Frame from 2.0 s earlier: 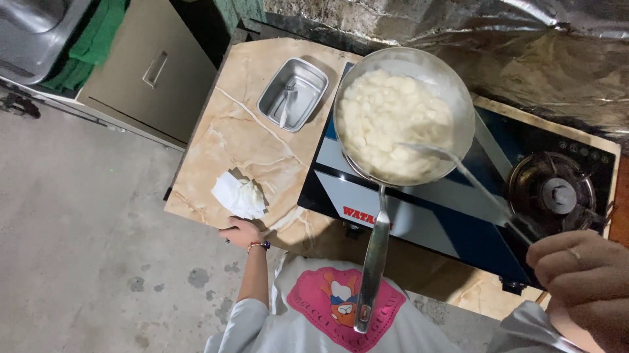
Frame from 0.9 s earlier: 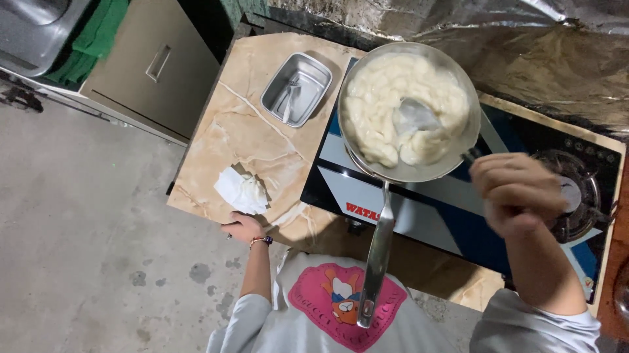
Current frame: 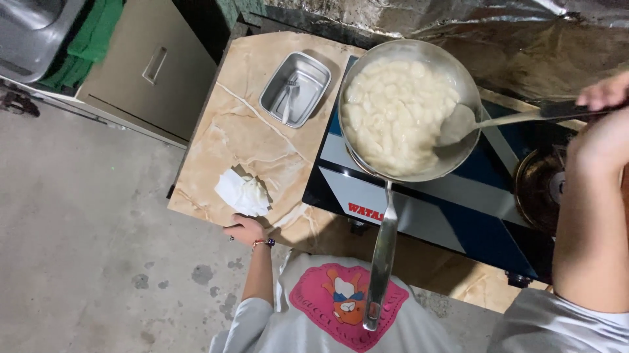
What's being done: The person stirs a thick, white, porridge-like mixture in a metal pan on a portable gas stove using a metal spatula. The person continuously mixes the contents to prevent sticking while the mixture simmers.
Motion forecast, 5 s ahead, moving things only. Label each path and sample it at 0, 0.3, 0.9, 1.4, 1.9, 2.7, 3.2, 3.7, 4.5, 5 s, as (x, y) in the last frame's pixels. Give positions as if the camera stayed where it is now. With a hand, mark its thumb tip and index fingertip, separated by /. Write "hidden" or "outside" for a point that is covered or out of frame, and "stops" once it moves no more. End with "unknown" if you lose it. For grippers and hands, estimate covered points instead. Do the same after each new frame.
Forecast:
metal spatula with black handle: (516, 118) (504, 116) (427, 134) (437, 196) (392, 191) (386, 117) (353, 79) (333, 90) (348, 118) (350, 145)
left hand: (233, 218)/(237, 225) (234, 219)/(231, 226) (232, 219)/(230, 226) (234, 220)/(212, 236) (383, 219)/(401, 212) (364, 130)/(355, 124) (300, 90)/(302, 83) (312, 81)/(281, 99) (331, 138)/(329, 118) (283, 162)/(306, 153)
right hand: outside/(615, 99) (624, 93)/(607, 112) (485, 172)/(477, 184) (434, 252)/(445, 240) (361, 254)/(369, 232) (389, 243)/(388, 246) (390, 250)/(390, 244) stops

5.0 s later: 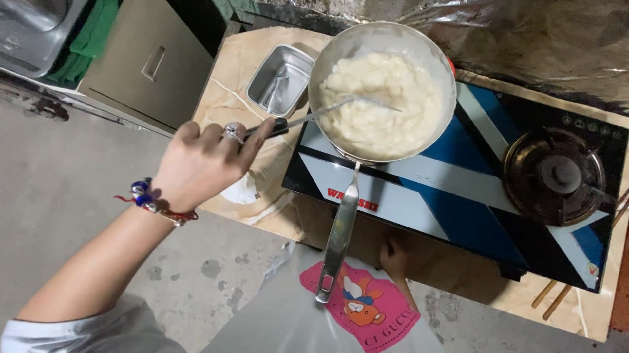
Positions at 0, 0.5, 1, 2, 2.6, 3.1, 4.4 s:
metal spatula with black handle: (305, 119) (313, 61) (287, 85) (352, 134) (336, 128) (310, 122) (396, 109)
left hand: (239, 135)/(261, 126) (279, 81)/(280, 54) (268, 81)/(226, 66) (331, 143)/(327, 157) (308, 147)/(316, 163) (281, 153)/(263, 159) (355, 136)/(357, 141)

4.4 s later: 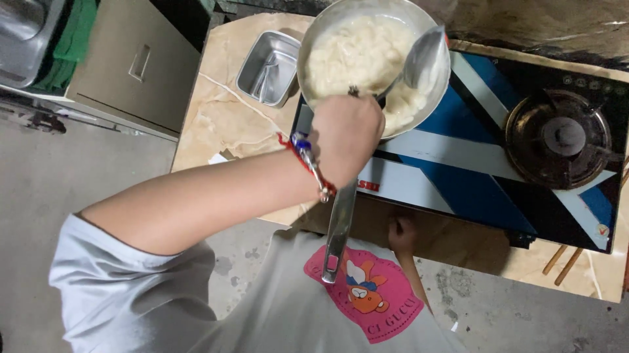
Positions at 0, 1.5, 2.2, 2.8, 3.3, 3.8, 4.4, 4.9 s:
metal spatula with black handle: (393, 85) (294, 89) (310, 103) (282, 80) (323, 64) (291, 107) (326, 82) (345, 122)
left hand: (354, 118)/(356, 123) (225, 112)/(243, 89) (258, 124)/(270, 111) (244, 119)/(242, 111) (313, 76)/(301, 81) (230, 132)/(242, 131) (298, 103)/(302, 96) (340, 168)/(348, 161)
right hand: (391, 219)/(392, 219) (390, 219)/(392, 220) (390, 219)/(391, 221) (393, 217)/(391, 222) (394, 216)/(394, 227) (391, 218)/(390, 223) (389, 217)/(389, 221) (422, 226)/(428, 222)

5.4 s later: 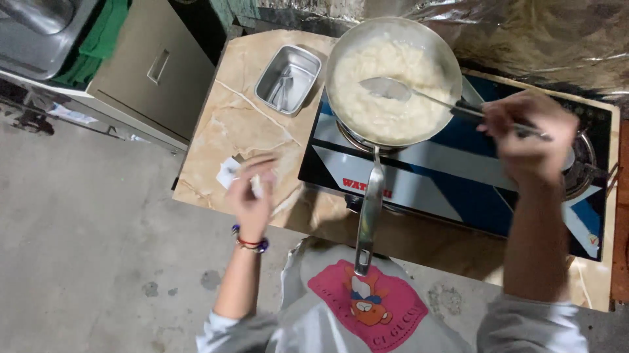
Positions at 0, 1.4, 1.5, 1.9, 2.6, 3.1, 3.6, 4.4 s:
metal spatula with black handle: (447, 105) (436, 60) (432, 58) (432, 87) (473, 60) (470, 60) (393, 84) (507, 90)
left hand: (266, 171)/(276, 169) (205, 197)/(199, 204) (203, 197)/(199, 205) (205, 199)/(204, 205) (202, 193)/(204, 204) (203, 196)/(205, 206) (204, 196)/(206, 206) (205, 195)/(199, 207)
right hand: (486, 104)/(488, 111) (535, 27)/(494, 65) (515, 44)/(482, 82) (517, 177)/(498, 179) (567, 80)/(545, 113) (553, 5)/(537, 27) (424, 102)/(444, 140) (610, 35)/(608, 59)

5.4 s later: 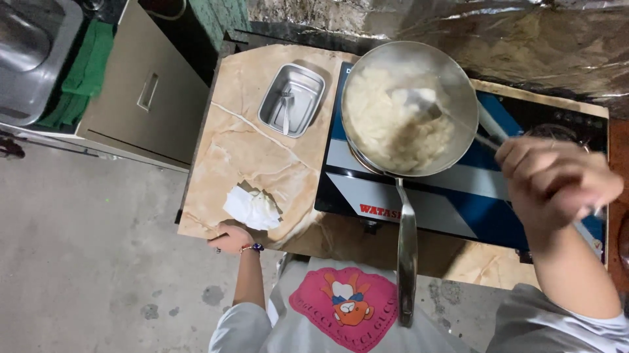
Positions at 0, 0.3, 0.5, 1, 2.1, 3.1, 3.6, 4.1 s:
metal spatula with black handle: (482, 140) (478, 172) (469, 166) (450, 170) (512, 148) (486, 130) (523, 149) (507, 68)
right hand: (580, 194)/(543, 200) (549, 322)/(539, 279) (488, 264)/(502, 239) (430, 272)/(462, 251) (619, 142)/(612, 145) (576, 199)/(549, 196) (625, 176)/(596, 196) (605, 16)/(602, 35)

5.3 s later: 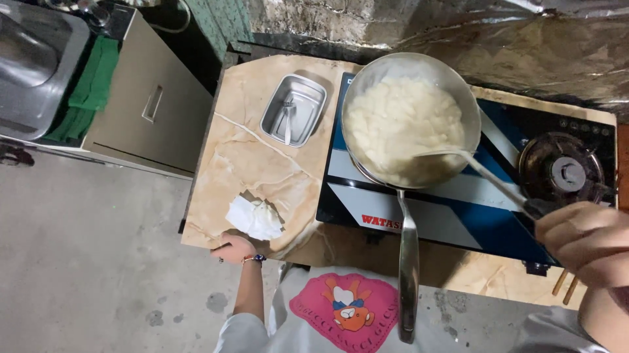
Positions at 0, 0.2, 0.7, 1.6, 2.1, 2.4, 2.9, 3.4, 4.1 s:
metal spatula with black handle: (503, 188) (516, 175) (513, 143) (439, 170) (487, 127) (481, 137) (471, 154) (458, 119) (451, 127)
right hand: (614, 297)/(592, 282) (589, 227)/(604, 240) (610, 102)/(574, 137) (462, 211)/(461, 206) (621, 95)/(589, 125) unknown

